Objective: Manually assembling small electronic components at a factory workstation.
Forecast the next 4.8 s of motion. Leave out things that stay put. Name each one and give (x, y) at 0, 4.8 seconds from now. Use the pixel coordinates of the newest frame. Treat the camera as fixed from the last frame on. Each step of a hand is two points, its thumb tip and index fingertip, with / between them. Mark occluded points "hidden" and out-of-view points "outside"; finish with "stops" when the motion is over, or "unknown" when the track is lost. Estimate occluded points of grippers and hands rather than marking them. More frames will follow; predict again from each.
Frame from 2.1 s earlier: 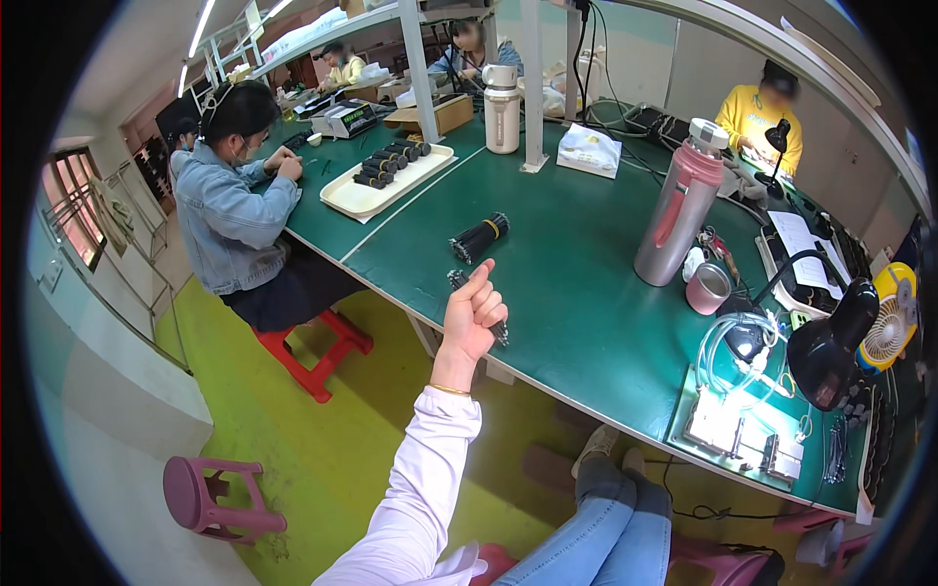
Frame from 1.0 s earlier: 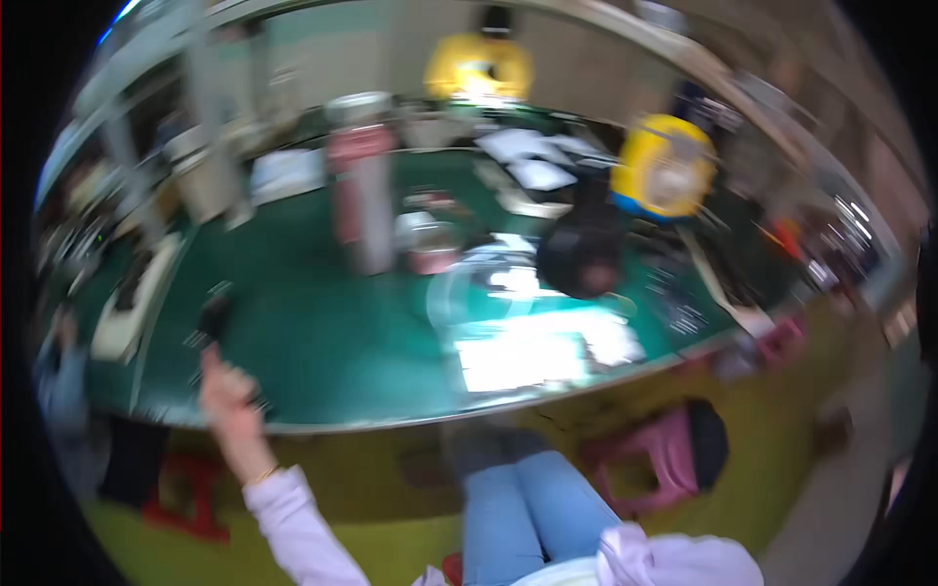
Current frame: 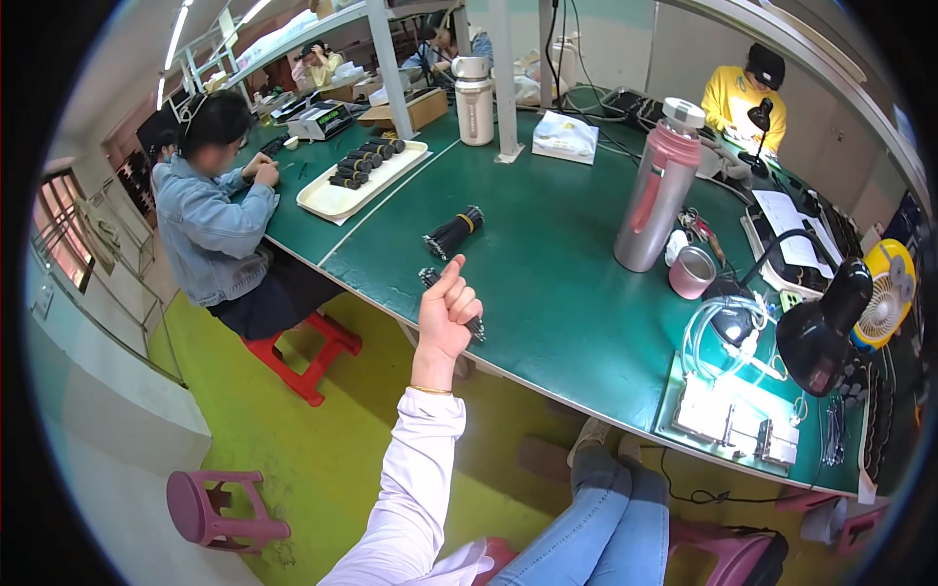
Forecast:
right hand: (655, 580)/outside outside

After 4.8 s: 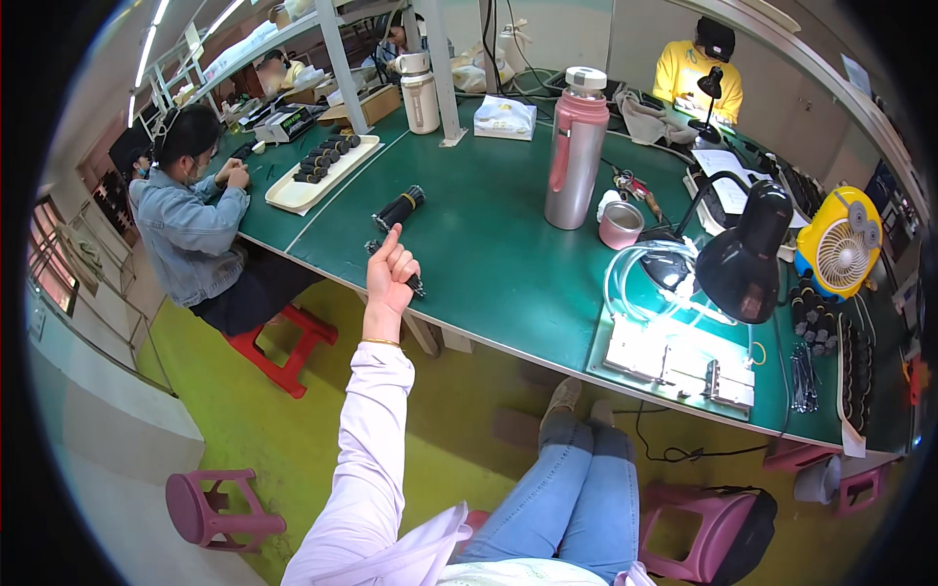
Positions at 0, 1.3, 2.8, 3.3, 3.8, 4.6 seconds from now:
bunch of short black wires: (396, 270) (549, 492) (554, 496) (553, 495) (551, 493) hidden
left hand: (389, 233)/(396, 224) (567, 476)/(576, 477) stops
right hand: (626, 578)/(620, 585) (658, 569)/(653, 576) (626, 530)/(621, 537) (627, 566)/(622, 573) (644, 575)/(638, 580) (649, 516)/(644, 518)

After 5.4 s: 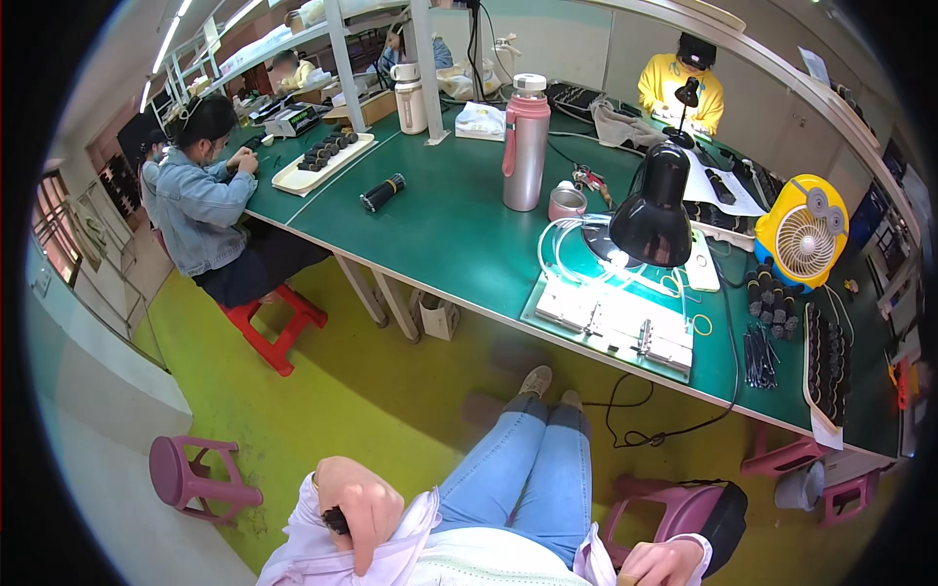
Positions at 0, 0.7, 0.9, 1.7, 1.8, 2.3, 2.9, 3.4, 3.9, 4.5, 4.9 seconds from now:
bunch of short black wires: (340, 519) (496, 508) (491, 458) (516, 491) (519, 495) (518, 498) (513, 499) (515, 499) (501, 476) (503, 495) (490, 481)
left hand: (346, 560)/(366, 571) (514, 565)/(535, 565) (525, 467)/(537, 453) (535, 493)/(547, 484) (539, 493)/(550, 482) (538, 494)/(552, 482) (537, 497)/(552, 483) (539, 494)/(550, 480) (515, 464)/(527, 455) (521, 483)/(530, 490) (509, 472)/(517, 477)
right hand: outside (552, 540)/(523, 524) (564, 465)/(568, 419) (558, 504)/(573, 450) (560, 507)/(574, 451) (560, 513)/(576, 455) (560, 516)/(579, 454) (555, 507)/(571, 453) (554, 484)/(539, 471) (727, 392)/(727, 385) (767, 351)/(768, 354)

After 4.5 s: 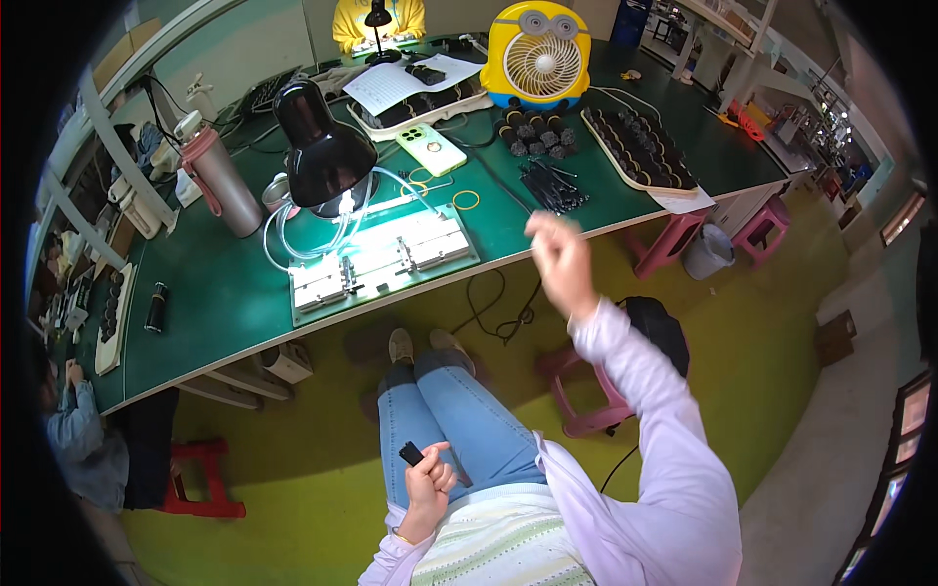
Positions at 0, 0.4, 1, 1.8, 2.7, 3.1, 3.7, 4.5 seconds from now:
bunch of short black wires: (428, 469) (414, 465) (418, 455) (394, 475) (406, 438) stops
single short black wire: hidden hidden (493, 350) (459, 447) (561, 171) hidden hidden hidden
left hand: (432, 448)/(445, 447) (420, 445)/(431, 443) (436, 423)/(440, 411) (420, 445)/(428, 439) (418, 416)/(417, 418) (418, 419)/(420, 421) stops
right hand: (539, 240)/(534, 234) (567, 176)/(571, 178) (503, 361)/(499, 361) (491, 449)/(484, 451) (569, 178)/(572, 180) (541, 193)/(543, 178) (548, 190)/(544, 187) (576, 151)/(574, 152)

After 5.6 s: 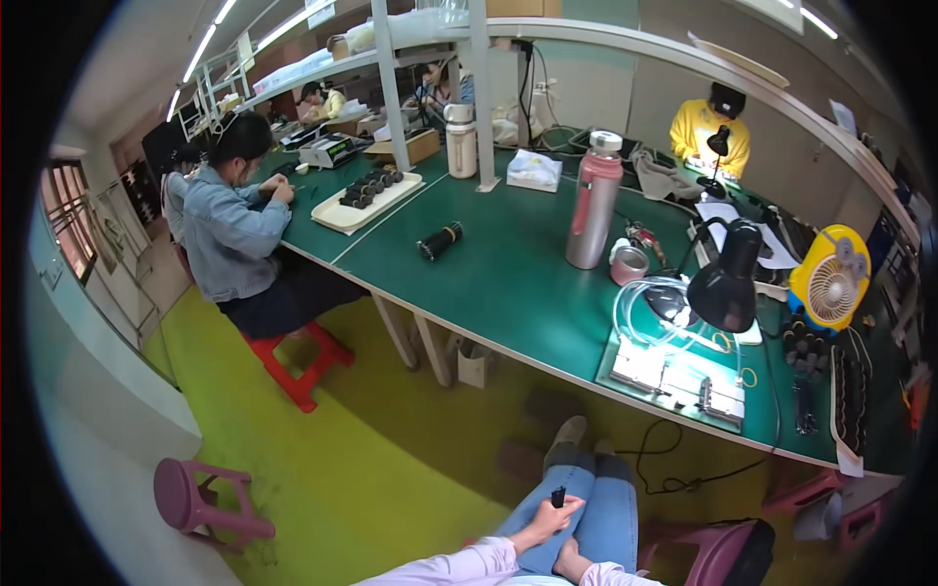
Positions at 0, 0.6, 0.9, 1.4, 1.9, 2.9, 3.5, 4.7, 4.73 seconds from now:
bunch of short black wires: (557, 513) (547, 505) (539, 486) (552, 488) (543, 457) (556, 473) (557, 450) hidden hidden
left hand: (580, 504)/(582, 503) (571, 495)/(576, 497) (562, 482)/(548, 473) (569, 483)/(556, 477) (552, 454)/(548, 451) (579, 469)/(558, 467) (565, 449)/(562, 446) (561, 456)/(553, 456) (562, 457)/(554, 457)
right hand: (558, 535)/(549, 533) (559, 542)/(549, 537) (588, 520)/(589, 515) (620, 486)/(631, 488) (631, 466)/(633, 470) (623, 478)/(633, 487) (630, 463)/(632, 465) (636, 468)/(637, 472) (634, 469)/(636, 473)

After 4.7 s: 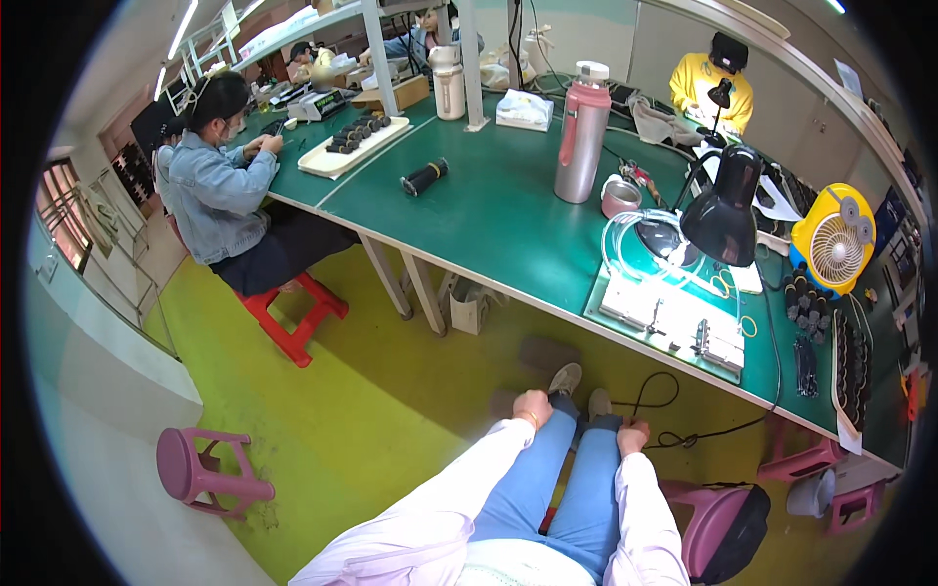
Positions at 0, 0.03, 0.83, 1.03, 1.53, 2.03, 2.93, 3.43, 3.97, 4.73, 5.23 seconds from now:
bunch of short black wires: hidden hidden (539, 418) (539, 425) (542, 412) (403, 556) (584, 508) (581, 523) (575, 522) (641, 398) (644, 383)
left hand: (549, 406)/(542, 406) (551, 407)/(542, 407) (549, 418)/(547, 413) (549, 422)/(545, 417) (555, 419)/(555, 413) (407, 585)/outside (592, 518)/(594, 512) (582, 533)/(590, 527) (582, 529)/(585, 529) (651, 406)/(656, 399) (656, 391)/(659, 384)
right hand: (627, 421)/(629, 426) (625, 422)/(627, 427) (618, 432)/(622, 436) (620, 434)/(623, 437) (626, 448)/(622, 446) outside (599, 504)/(584, 493) (592, 502)/(575, 499) (593, 492)/(590, 485) (660, 375)/(650, 382) (669, 358)/(657, 363)

